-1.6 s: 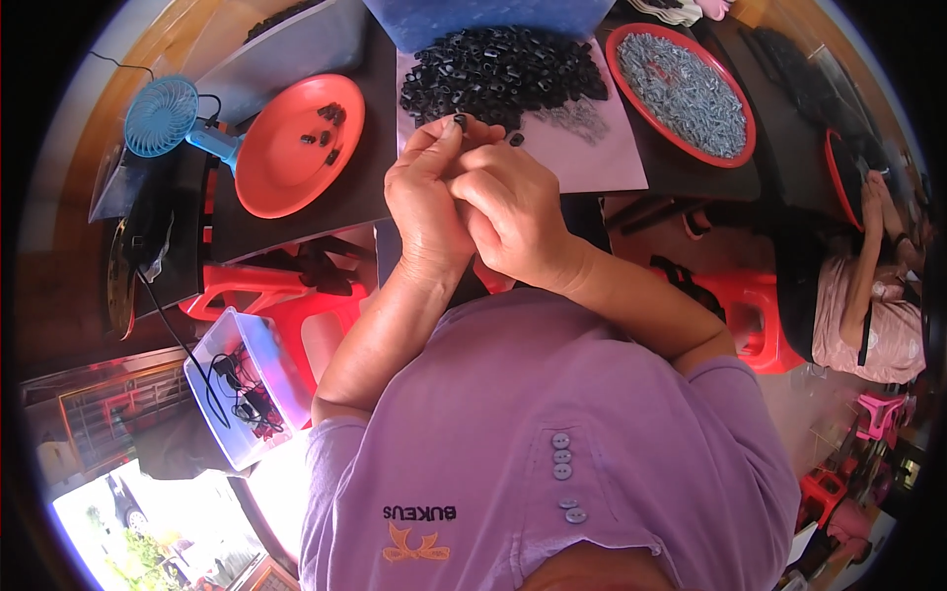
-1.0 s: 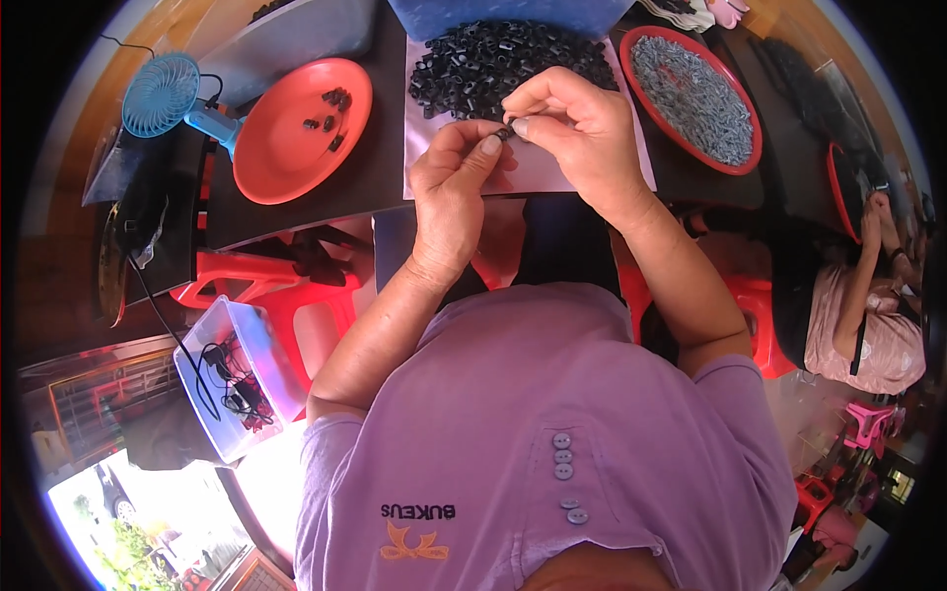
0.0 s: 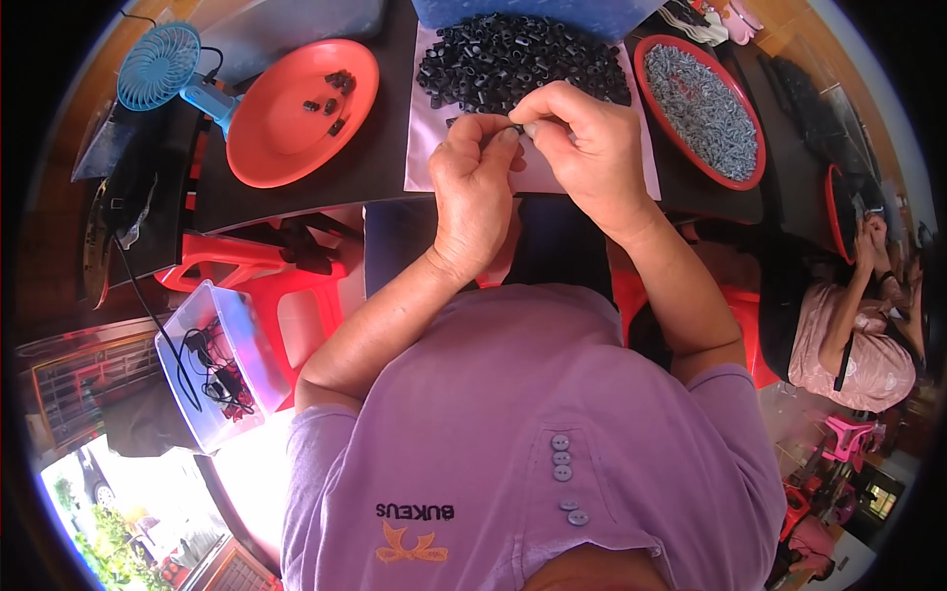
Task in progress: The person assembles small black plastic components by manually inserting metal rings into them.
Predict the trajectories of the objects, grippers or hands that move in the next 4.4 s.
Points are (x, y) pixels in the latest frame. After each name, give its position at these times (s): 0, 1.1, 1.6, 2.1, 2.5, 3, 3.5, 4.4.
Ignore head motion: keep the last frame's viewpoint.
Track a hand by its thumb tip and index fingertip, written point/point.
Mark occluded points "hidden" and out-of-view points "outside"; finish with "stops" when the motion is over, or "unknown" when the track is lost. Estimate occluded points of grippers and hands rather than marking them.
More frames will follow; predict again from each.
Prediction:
small black plastic component: (518, 130) (519, 129) (520, 130) hidden hidden hidden (358, 77) hidden
left hand: (510, 134)/(514, 134) (512, 128)/(517, 132) (509, 129)/(516, 133) (493, 133)/(503, 128) (491, 138)/(503, 123) (467, 135)/(480, 126) (334, 91)/(330, 68) (216, 556)/(167, 517)
right hand: (541, 120)/(528, 116) (544, 117)/(529, 113) (538, 124)/(521, 118) (500, 140)/(486, 120) (502, 137)/(489, 116) (498, 147)/(479, 118) (610, 108)/(610, 97) (562, 125)/(561, 123)

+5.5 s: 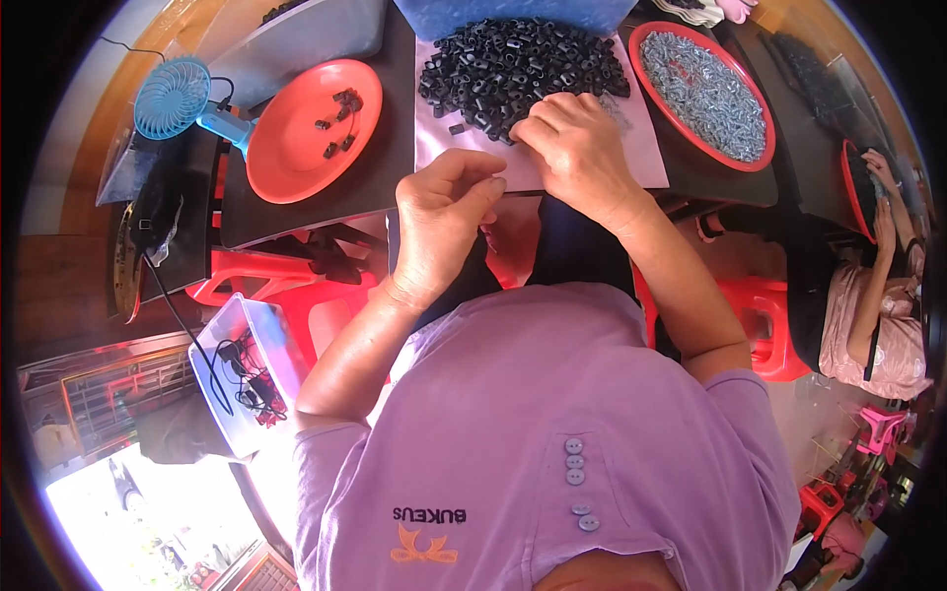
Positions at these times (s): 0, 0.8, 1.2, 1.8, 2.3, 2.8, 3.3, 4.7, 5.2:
small black plastic component: hidden (505, 150) (509, 160) (562, 236) (547, 224) (536, 186) (542, 169) (493, 150) (468, 129)
left hand: (499, 185)/(502, 171) (525, 159)/(512, 146) (512, 171)/(504, 157) (560, 249)/(562, 243) (546, 231)/(551, 225) (536, 196)/(536, 188) (545, 174)/(544, 163) (491, 156)/(506, 153) (464, 133)/(480, 129)
right hand: (538, 142)/(526, 135) (561, 125)/(556, 110) (573, 120)/(563, 111) (557, 146)/(548, 143) (549, 152)/(539, 150) (550, 147)/(546, 143) (552, 158)/(540, 145) (473, 82)/(467, 84) (511, 84)/(494, 72)

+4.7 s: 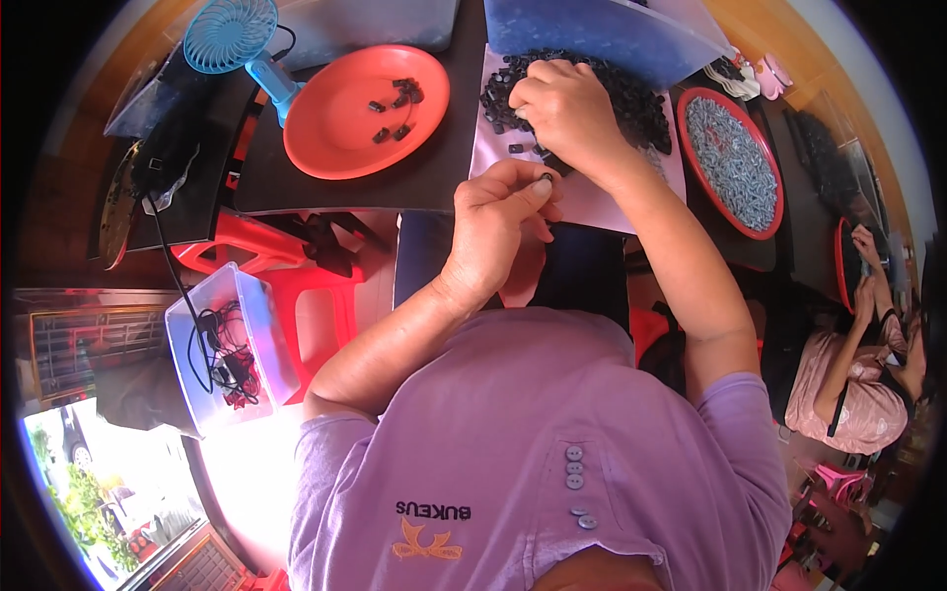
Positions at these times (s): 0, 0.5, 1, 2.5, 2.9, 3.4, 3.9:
small black plastic component: (546, 177) (529, 152) (518, 169) (520, 139) (554, 157) (556, 162) (564, 164)
small metal ring: hidden (567, 118) hidden (533, 140) (570, 142) (556, 150) (565, 154)
left hand: (544, 182)/(556, 182) (525, 154)/(539, 154) (517, 173)/(527, 169) (514, 142)/(527, 139) (550, 160)/(558, 160) (552, 167)/(557, 163) (556, 166)/(559, 165)
right hand: (532, 105)/(525, 105) (576, 119)/(565, 104) (532, 122)/(524, 115) (546, 144)/(545, 140) (585, 143)/(575, 134) (568, 152)/(559, 148) (580, 152)/(563, 146)

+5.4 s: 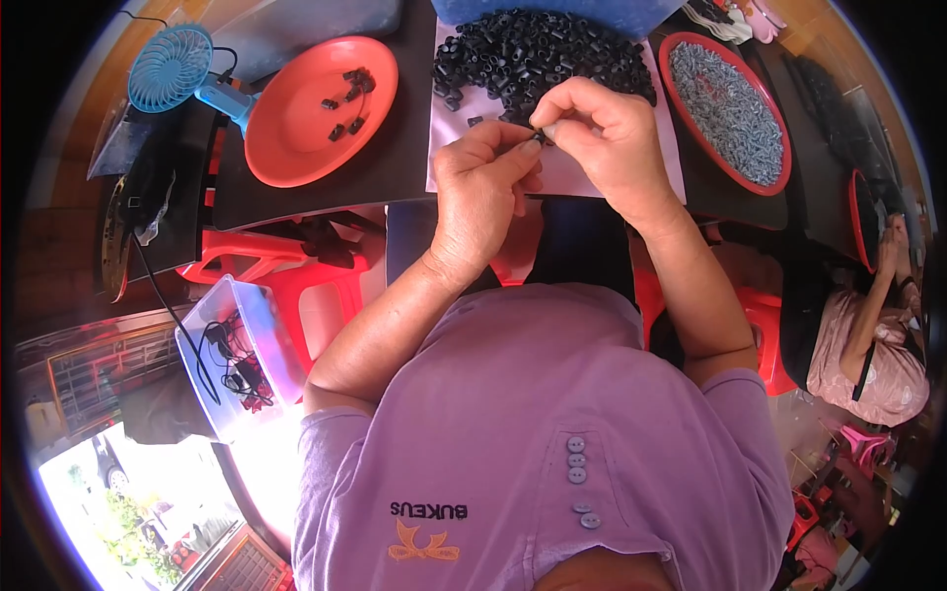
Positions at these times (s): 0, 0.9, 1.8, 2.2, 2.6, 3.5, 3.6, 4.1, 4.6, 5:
small black plastic component: (540, 136) hidden hidden hidden (559, 134) (546, 137) (545, 140) (522, 105) (495, 68) (506, 78)
left hand: (533, 143)/(537, 141) (539, 151)/(545, 152) (525, 154)/(537, 156) (530, 149)/(543, 144) (549, 132)/(557, 139) (536, 138)/(547, 142) (535, 141)/(547, 144) (473, 100)/(496, 103) (481, 72)/(510, 72) (493, 79)/(526, 82)
right hand: (551, 122)/(540, 115) (560, 145)/(549, 152) (542, 174)/(535, 147) (557, 163)/(542, 141) (563, 114)/(558, 96) (598, 124)/(594, 107) (611, 119)/(597, 105) (540, 154)/(533, 150) (512, 174)/(517, 164) (510, 191)/(512, 182)

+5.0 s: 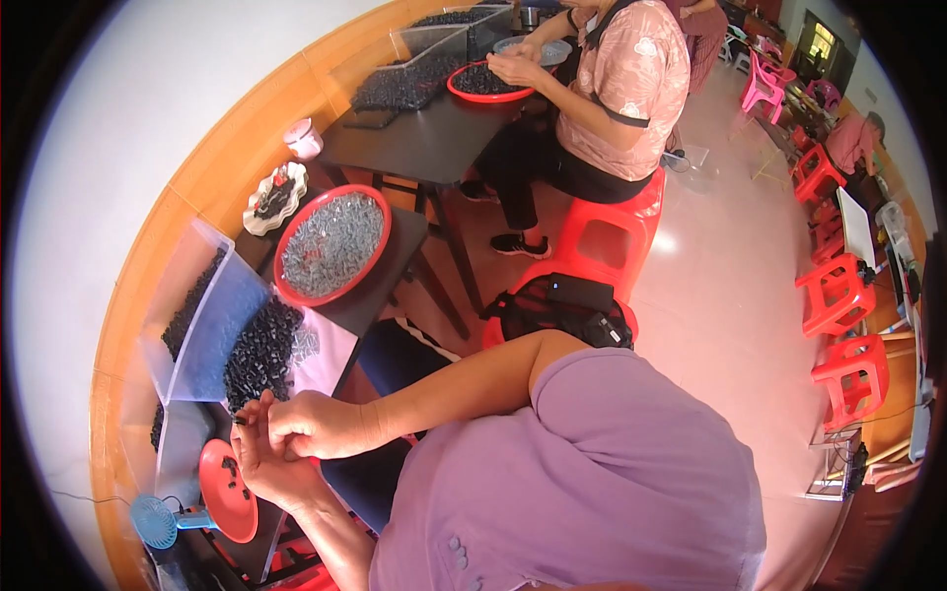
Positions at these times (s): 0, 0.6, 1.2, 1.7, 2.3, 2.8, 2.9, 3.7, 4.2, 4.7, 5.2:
small black plastic component: (240, 421) (244, 425) (256, 415) (253, 400) (260, 411) (273, 403) (273, 401) (281, 401) (282, 402) stops
left hand: (237, 428)/(246, 411) (241, 433)/(249, 414) (253, 424)/(262, 409) (249, 408)/(259, 391) (262, 421)/(263, 412) (271, 409)/(277, 401) (272, 408)/(278, 400) (284, 407)/(288, 403) (288, 405)/(291, 401) stops
right hand: (296, 453)/(286, 453) (304, 465)/(295, 459) (311, 458)/(307, 445) (299, 428)/(291, 421) (314, 444)/(301, 441) (265, 388)/(256, 392) (265, 392)/(254, 395) (279, 391)/(266, 397) stops

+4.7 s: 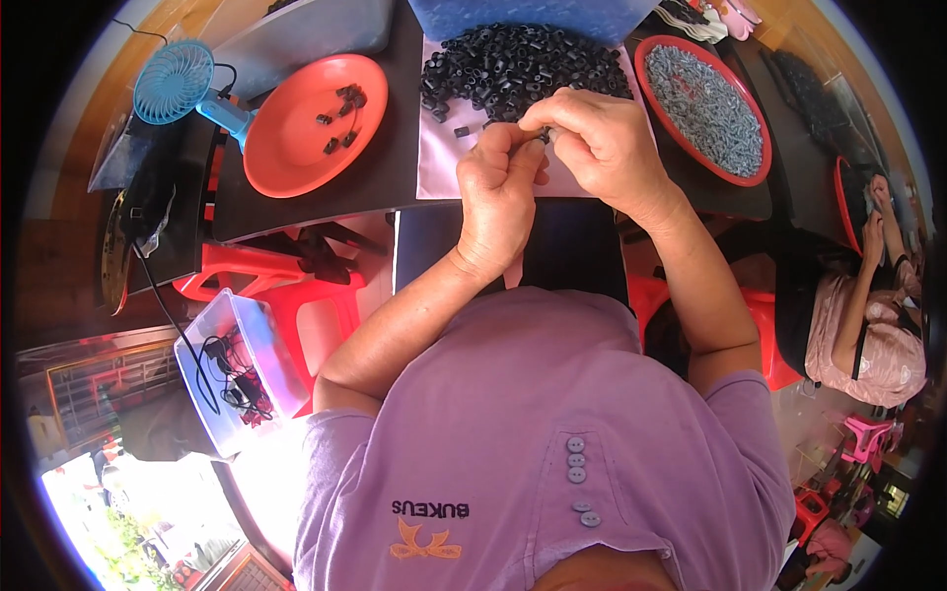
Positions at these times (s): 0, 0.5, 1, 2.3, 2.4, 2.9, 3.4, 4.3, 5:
left hand: (537, 143)/(541, 142) (537, 145)/(541, 143) (537, 142)/(538, 145) (535, 144)/(536, 150) (535, 145)/(537, 150) (533, 142)/(537, 146) (535, 143)/(537, 146) (541, 149)/(542, 153) (557, 140)/(553, 133)
right hand: (560, 127)/(538, 124) (561, 123)/(533, 118) (561, 125)/(546, 124) (549, 128)/(539, 129) (548, 131)/(540, 132) (545, 127)/(538, 128) (552, 126)/(544, 129) (567, 133)/(550, 132) (581, 109)/(572, 108)

